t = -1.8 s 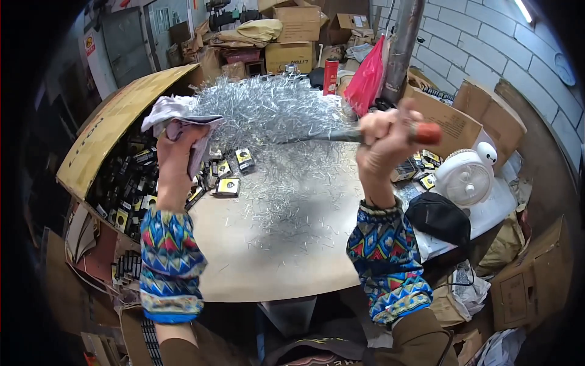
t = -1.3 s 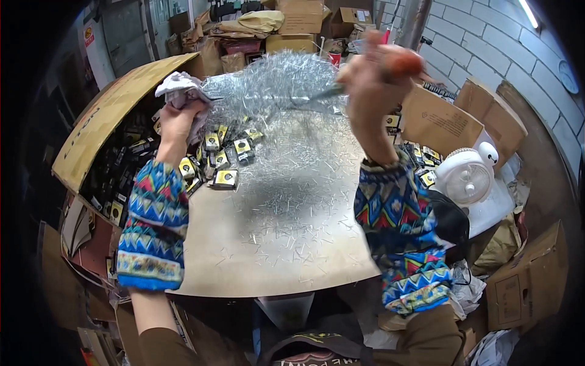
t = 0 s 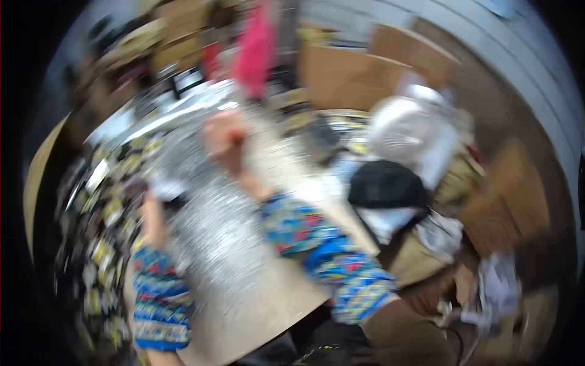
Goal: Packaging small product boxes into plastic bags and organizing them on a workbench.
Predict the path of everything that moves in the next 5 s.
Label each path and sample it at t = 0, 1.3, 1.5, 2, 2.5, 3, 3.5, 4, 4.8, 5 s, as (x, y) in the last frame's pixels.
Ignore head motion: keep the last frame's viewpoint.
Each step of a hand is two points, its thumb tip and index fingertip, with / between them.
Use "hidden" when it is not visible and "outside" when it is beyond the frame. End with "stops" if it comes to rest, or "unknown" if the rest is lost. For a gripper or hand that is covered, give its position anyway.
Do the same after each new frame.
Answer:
crumpled white paper: (157, 190) (160, 211) stops
metal tool with orange-tipped handle: (229, 137) (263, 189) stops
left hand: (155, 194)/(158, 191) (189, 276)/(180, 262) (173, 265)/(166, 257) (260, 362)/(256, 354) (315, 349)/(307, 341) (278, 346)/(271, 343) outside outside outside outside
right hand: (202, 131)/(206, 137) (240, 277)/(223, 262) (244, 297)/(229, 285) (291, 292)/(284, 288) (311, 319)/(309, 314) (320, 320)/(320, 317) (292, 322)/(293, 325) (288, 322)/(289, 324) (197, 319)/(186, 315) (201, 326)/(191, 316)

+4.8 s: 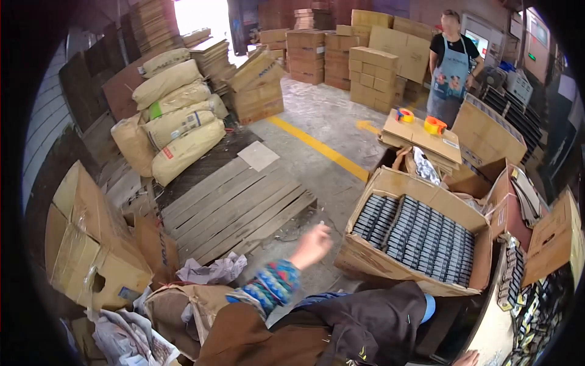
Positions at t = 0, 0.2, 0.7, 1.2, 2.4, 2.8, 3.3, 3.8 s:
empty brown cardboard carton: (96, 242) (96, 242) (90, 235) (131, 210) (319, 159) (330, 160) (391, 166) hidden
left hand: (327, 241)/(325, 230) (194, 201)/(180, 192) (84, 211)/(84, 215) (128, 129)/(125, 127) (278, 173)/(279, 169) (337, 150)/(342, 140) (503, 304)/(507, 303) (516, 322)/(525, 326)
right hand: (469, 355)/(475, 351) (466, 353)/(472, 354) (467, 352)/(474, 354) (465, 357)/(473, 354) outside outside outside outside

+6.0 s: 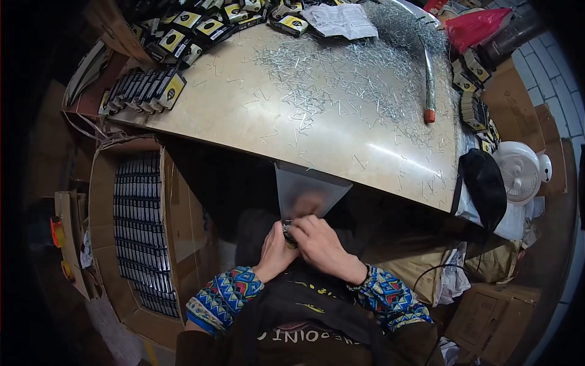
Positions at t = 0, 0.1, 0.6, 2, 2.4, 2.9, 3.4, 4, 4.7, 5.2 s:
small black and yellow product box: (289, 233) (288, 234) (294, 227) (300, 201) (302, 202) (297, 200) (304, 199) (303, 188) stops
left hand: (301, 243)/(286, 223) (296, 243)/(284, 226) (307, 232)/(289, 204) (307, 217)/(298, 181) (307, 218)/(303, 179) (310, 215)/(294, 175) (316, 213)/(297, 171) (318, 203)/(297, 164) (316, 199)/(292, 160) (308, 201)/(297, 173)
right hand: (301, 246)/(290, 230) (298, 249)/(287, 236) (307, 223)/(304, 216) (321, 196)/(322, 191) (319, 199)/(318, 196) (314, 204)/(312, 185) (330, 187)/(328, 179) (334, 184)/(333, 167) (320, 193)/(311, 177) (311, 194)/(311, 180)

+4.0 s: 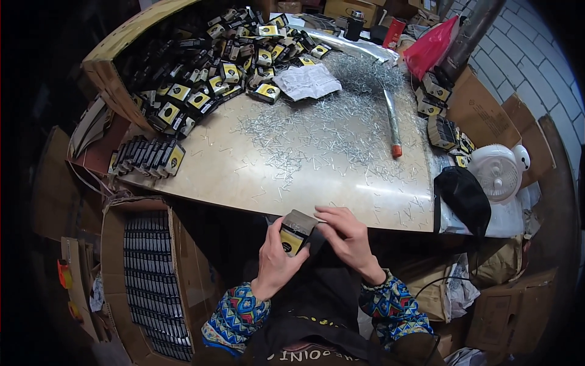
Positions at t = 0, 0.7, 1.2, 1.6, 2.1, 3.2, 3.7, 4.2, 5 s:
small black and yellow product box: (293, 236) (292, 236) (292, 239) (342, 187) (183, 145) stops
small black and yellow product box: hidden hidden hidden hidden hidden (245, 234) (267, 274) (280, 279) (282, 278)
left hand: (307, 246)/(284, 216) (305, 243)/(279, 213) (299, 246)/(286, 224) (307, 223)/(289, 192) (176, 133)/(175, 113) (230, 221)/(241, 217) (266, 260)/(270, 254) (283, 267)/(284, 263) (282, 267)/(285, 261)
right hand: (318, 228)/(314, 214) (305, 237)/(297, 225) (300, 239)/(298, 228) (352, 197)/(350, 184) (328, 184)/(325, 168) (324, 183)/(325, 165) (320, 182)/(322, 167) stops

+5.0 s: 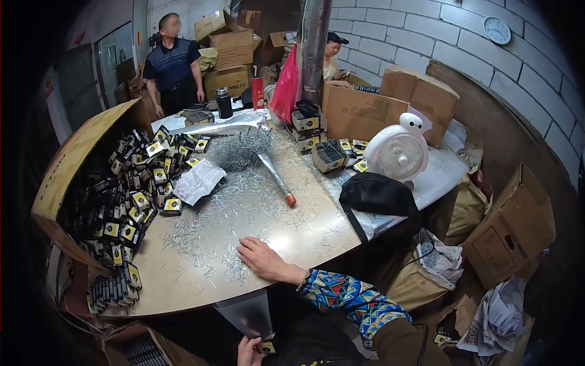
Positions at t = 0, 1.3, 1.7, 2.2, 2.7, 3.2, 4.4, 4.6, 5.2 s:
small black and yellow product box: (265, 347) (268, 347) (268, 347) (268, 346) (268, 346) (273, 346) (267, 343) (267, 348) (252, 321)
left hand: (259, 339)/(259, 332) (260, 340)/(257, 332) (261, 340)/(258, 332) (261, 339)/(259, 330) (264, 338)/(263, 331) (266, 338)/(264, 331) (278, 344)/(261, 339) (281, 351)/(257, 339) (267, 323)/(242, 312)
right hand: (243, 257)/(239, 247) (269, 257)/(279, 230) (247, 251)/(247, 232) (247, 254)/(241, 245) (242, 253)/(235, 241) (218, 275)/(213, 256) (274, 348)/(262, 344) (271, 342)/(266, 336) (252, 314)/(247, 305)

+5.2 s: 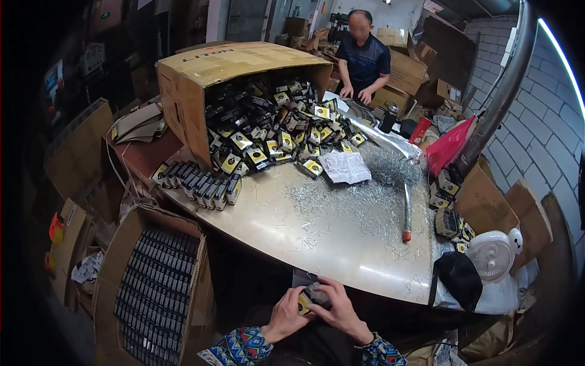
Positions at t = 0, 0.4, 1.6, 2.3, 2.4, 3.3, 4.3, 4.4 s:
left hand: (315, 312)/(304, 289) (317, 308)/(306, 282) (321, 304)/(306, 277) (319, 304)/(305, 281) (322, 302)/(304, 278) (318, 303)/(309, 285) (249, 168)/(259, 153) (251, 166)/(263, 153)
right hand: (315, 297)/(318, 287) (323, 289)/(322, 283) (323, 298)/(323, 287) (317, 300)/(316, 289) (327, 298)/(329, 286) (319, 298)/(321, 289) (318, 229)/(319, 215) (317, 226)/(319, 213)

